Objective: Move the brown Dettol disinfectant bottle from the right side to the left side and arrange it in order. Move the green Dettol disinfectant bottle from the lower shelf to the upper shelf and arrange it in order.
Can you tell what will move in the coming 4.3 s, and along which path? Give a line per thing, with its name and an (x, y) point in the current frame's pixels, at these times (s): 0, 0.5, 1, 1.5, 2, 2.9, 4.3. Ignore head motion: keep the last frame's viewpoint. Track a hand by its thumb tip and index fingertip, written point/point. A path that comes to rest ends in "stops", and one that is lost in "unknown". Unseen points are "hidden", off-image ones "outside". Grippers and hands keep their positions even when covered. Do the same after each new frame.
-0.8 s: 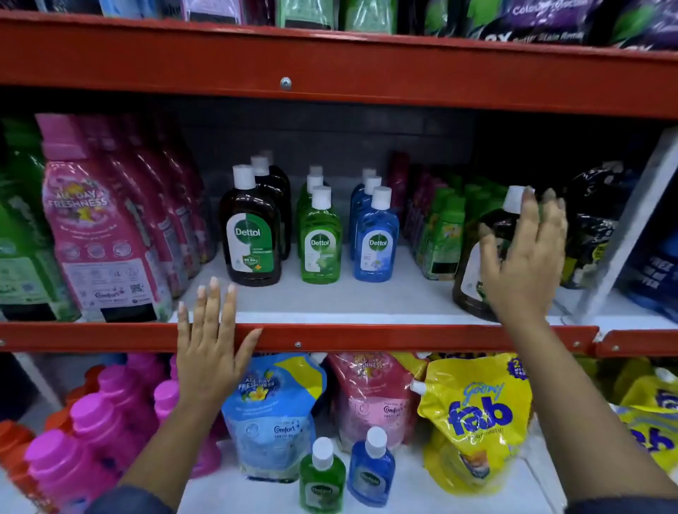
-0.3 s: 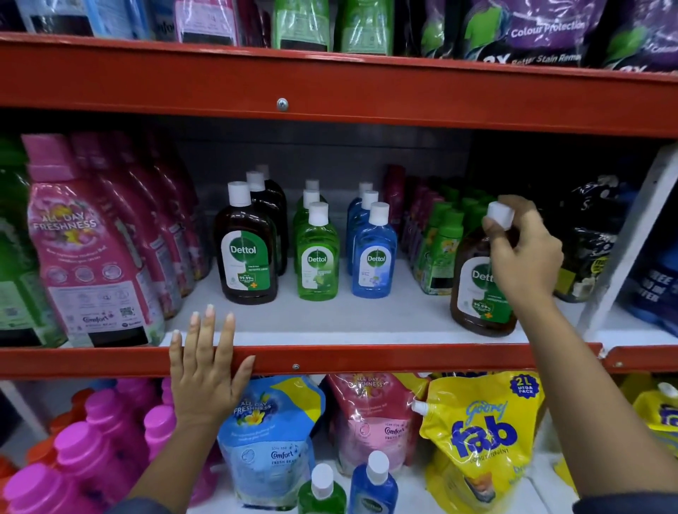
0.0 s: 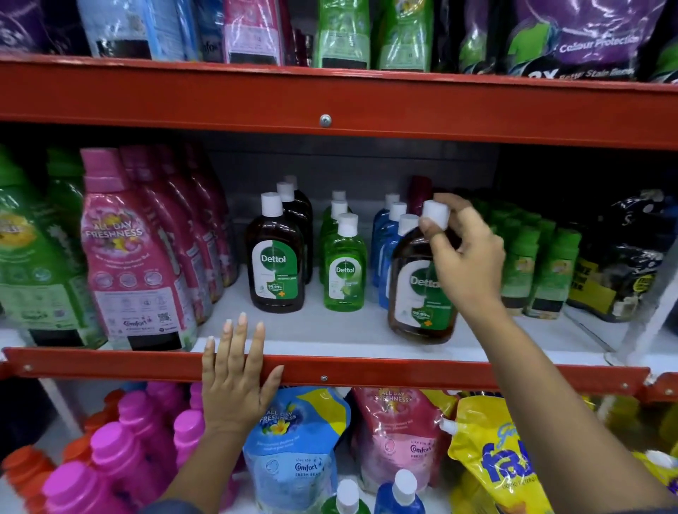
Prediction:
large brown Dettol bottle: (424, 282) (285, 275) stops
green Dettol bottle: (346, 506) (346, 506) (346, 506) (346, 506) (346, 506) (366, 402) (355, 288)
right hand: (427, 216)/(435, 204) (275, 215)/(281, 199) (276, 231)/(289, 189) (294, 322)/(318, 268) (333, 495)/(337, 450) (369, 328)/(360, 312) (345, 267)/(363, 216)

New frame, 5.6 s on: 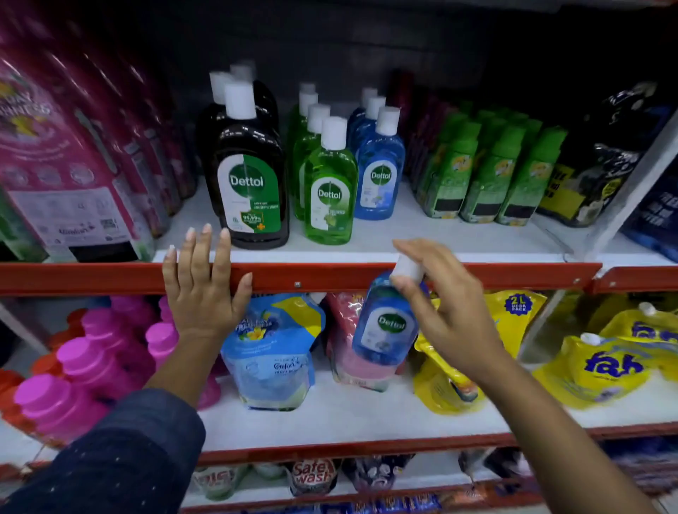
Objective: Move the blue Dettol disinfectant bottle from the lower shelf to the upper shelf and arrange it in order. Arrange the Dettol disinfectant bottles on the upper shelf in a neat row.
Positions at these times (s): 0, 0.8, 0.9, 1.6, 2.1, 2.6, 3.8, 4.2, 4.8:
large brown Dettol bottle: (250, 179) (250, 179) (250, 179) (250, 179) (240, 182) (227, 182) stops
blue Dettol bottle: (388, 318) (394, 198) stops
left hand: (244, 264)/(218, 225) (244, 263)/(218, 222) (244, 262)/(218, 222) (236, 233)/(205, 201) (141, 165)/(204, 177) (133, 174)/(182, 176) (288, 168)/(317, 183) (394, 156)/(388, 175) (386, 166)/(373, 176)
right hand: (400, 275)/(395, 242) (401, 141)/(396, 122) (398, 141)/(396, 121) (367, 167)/(379, 135) (268, 222)/(276, 198) (260, 226)/(272, 189) (373, 222)/(375, 189) (399, 226)/(410, 192) (397, 228)/(410, 186)

